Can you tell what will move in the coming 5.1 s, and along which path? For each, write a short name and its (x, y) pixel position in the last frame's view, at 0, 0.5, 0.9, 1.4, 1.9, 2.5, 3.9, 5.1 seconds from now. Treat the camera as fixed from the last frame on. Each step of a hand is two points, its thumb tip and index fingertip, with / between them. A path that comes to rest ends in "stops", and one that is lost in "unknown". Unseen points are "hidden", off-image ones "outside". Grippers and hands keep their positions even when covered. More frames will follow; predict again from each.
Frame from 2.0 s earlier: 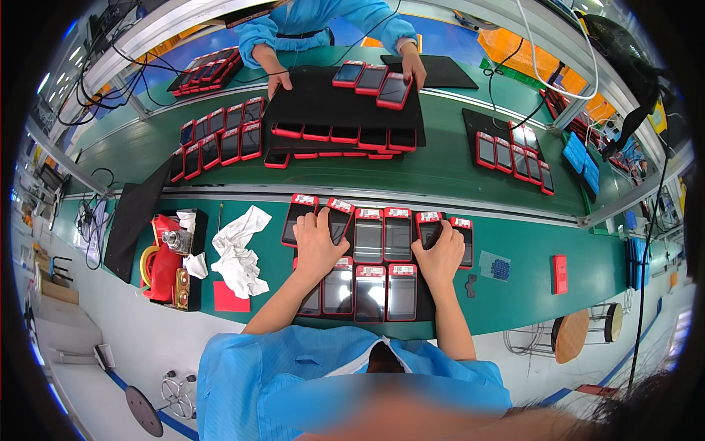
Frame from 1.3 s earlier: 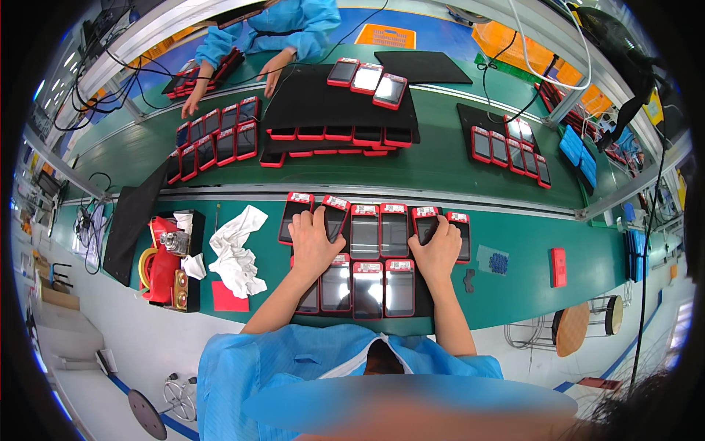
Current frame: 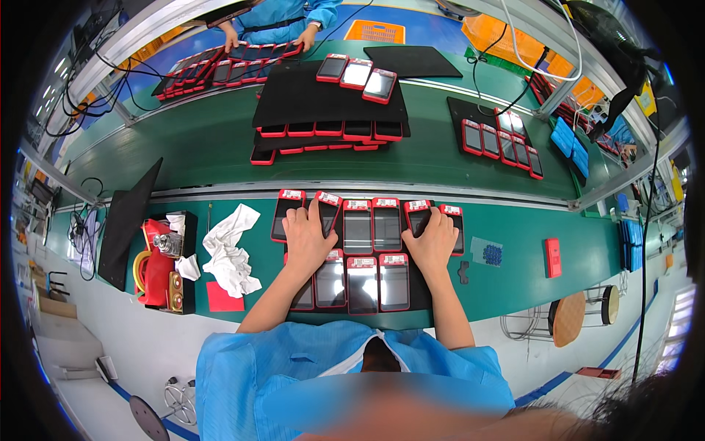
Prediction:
red handheld terminal: (418, 218) (417, 218) (418, 217) (418, 217) (418, 218) (417, 219) (498, 115) (489, 113)
red handheld terminal: (453, 229) (453, 229) (453, 229) (453, 229) (453, 229) (453, 229) (453, 229) (420, 221)
right hand: (411, 231)/(433, 209) (410, 232)/(433, 209) (410, 230)/(433, 209) (410, 231)/(432, 210) (410, 230)/(433, 209) (410, 231)/(432, 210) (489, 124)/(498, 124) (411, 231)/(436, 210)

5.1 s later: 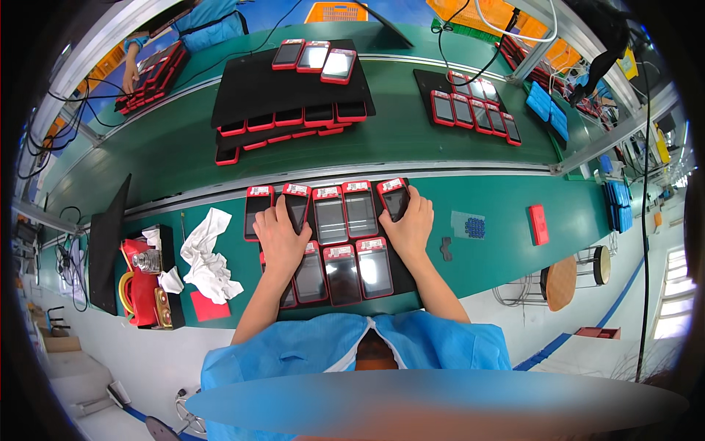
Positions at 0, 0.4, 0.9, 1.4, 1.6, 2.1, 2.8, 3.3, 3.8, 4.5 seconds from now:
red handheld terminal: (394, 201) (394, 200) (396, 200) (395, 201) (396, 200) (397, 203) (427, 108) (439, 78) stops
right hand: (387, 212)/(411, 187) (386, 211)/(409, 187) (388, 210)/(410, 187) (390, 210)/(410, 187) (390, 210)/(411, 186) (391, 213)/(413, 189) (415, 110)/(443, 103) (435, 77)/(450, 75) (423, 171)/(433, 155) (379, 285)/(400, 239)

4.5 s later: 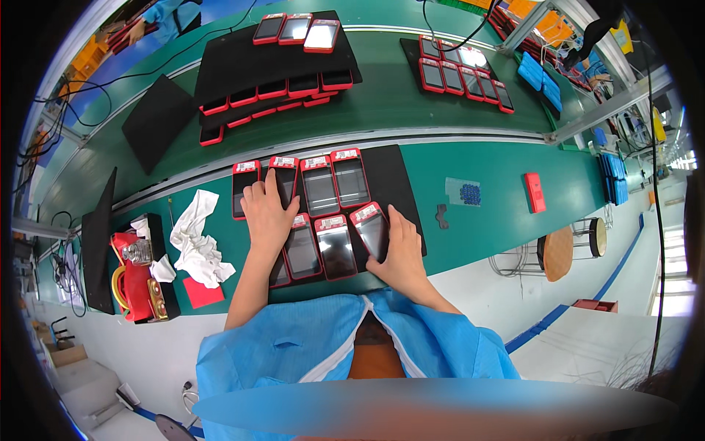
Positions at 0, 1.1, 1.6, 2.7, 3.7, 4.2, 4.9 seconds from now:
red handheld terminal: (372, 232) (393, 176) (387, 174) hidden (382, 172) (387, 175) (387, 176)
right hand: (374, 256)/(394, 207) (385, 191)/(407, 164) (381, 190)/(402, 165) unknown

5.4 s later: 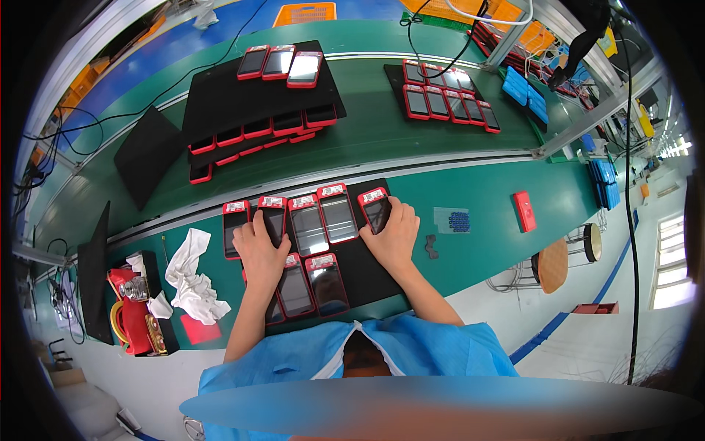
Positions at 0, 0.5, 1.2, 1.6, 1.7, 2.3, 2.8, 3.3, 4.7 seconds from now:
left hand: (283, 238)/(260, 211) (284, 239)/(260, 212) (282, 240)/(253, 223) (282, 240)/(256, 229) stops

